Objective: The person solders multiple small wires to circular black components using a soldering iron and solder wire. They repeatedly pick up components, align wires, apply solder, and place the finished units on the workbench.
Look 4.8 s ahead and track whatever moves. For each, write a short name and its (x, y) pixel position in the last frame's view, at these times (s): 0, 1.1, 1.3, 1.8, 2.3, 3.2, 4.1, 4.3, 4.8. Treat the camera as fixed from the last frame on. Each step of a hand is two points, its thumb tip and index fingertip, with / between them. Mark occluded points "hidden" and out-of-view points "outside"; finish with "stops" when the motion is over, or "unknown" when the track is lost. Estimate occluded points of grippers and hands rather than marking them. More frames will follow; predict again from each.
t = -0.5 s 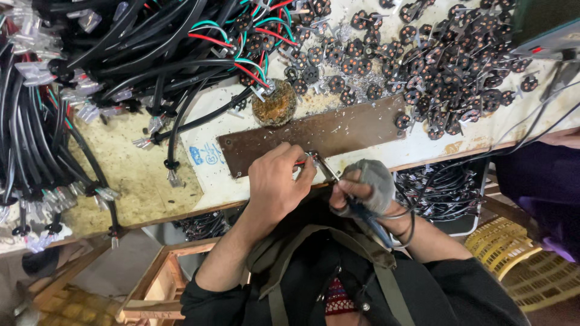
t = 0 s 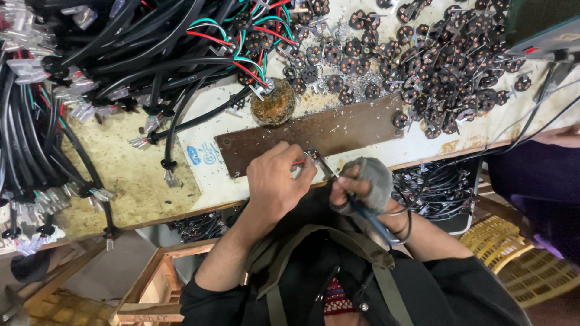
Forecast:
blue-handled soldering iron: (357, 203) (375, 187) (380, 186) (370, 194) (376, 188) (373, 193) (377, 185) stops
right hand: (341, 181)/(344, 183) (352, 171)/(359, 172) (354, 171)/(362, 170) (351, 176)/(356, 175) (350, 174)/(357, 170) (348, 182)/(356, 172) (353, 172)/(363, 168) (350, 171)/(364, 171) (351, 175)/(360, 167)

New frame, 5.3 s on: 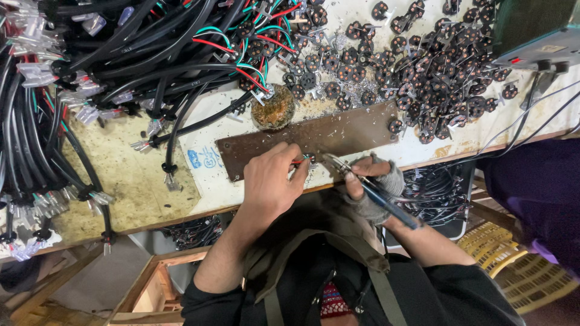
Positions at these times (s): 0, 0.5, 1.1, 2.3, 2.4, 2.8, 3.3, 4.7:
blue-handled soldering iron: (370, 192) (399, 133) (395, 149) (400, 94) (393, 125) (403, 147) (365, 150) (348, 162)
black cable with red and green wires: (296, 162) (297, 163) (296, 161) (294, 160) (295, 162) (294, 163) (294, 165) (282, 174)
round black component: hidden hidden hidden hidden (357, 117) (339, 135) (347, 135) hidden
left hand: (308, 162)/(296, 164) (309, 163)/(299, 164) (308, 161)/(298, 163) (306, 160)/(295, 164) (306, 162)/(297, 164) (308, 159)/(298, 162) (307, 162)/(296, 165) (298, 171)/(281, 155)
right hand: (349, 174)/(359, 167) (383, 101)/(395, 102) (360, 143)/(386, 128) (375, 69)/(392, 57) (369, 126)/(379, 106) (375, 125)/(406, 121) (356, 131)/(360, 118) (317, 153)/(343, 138)

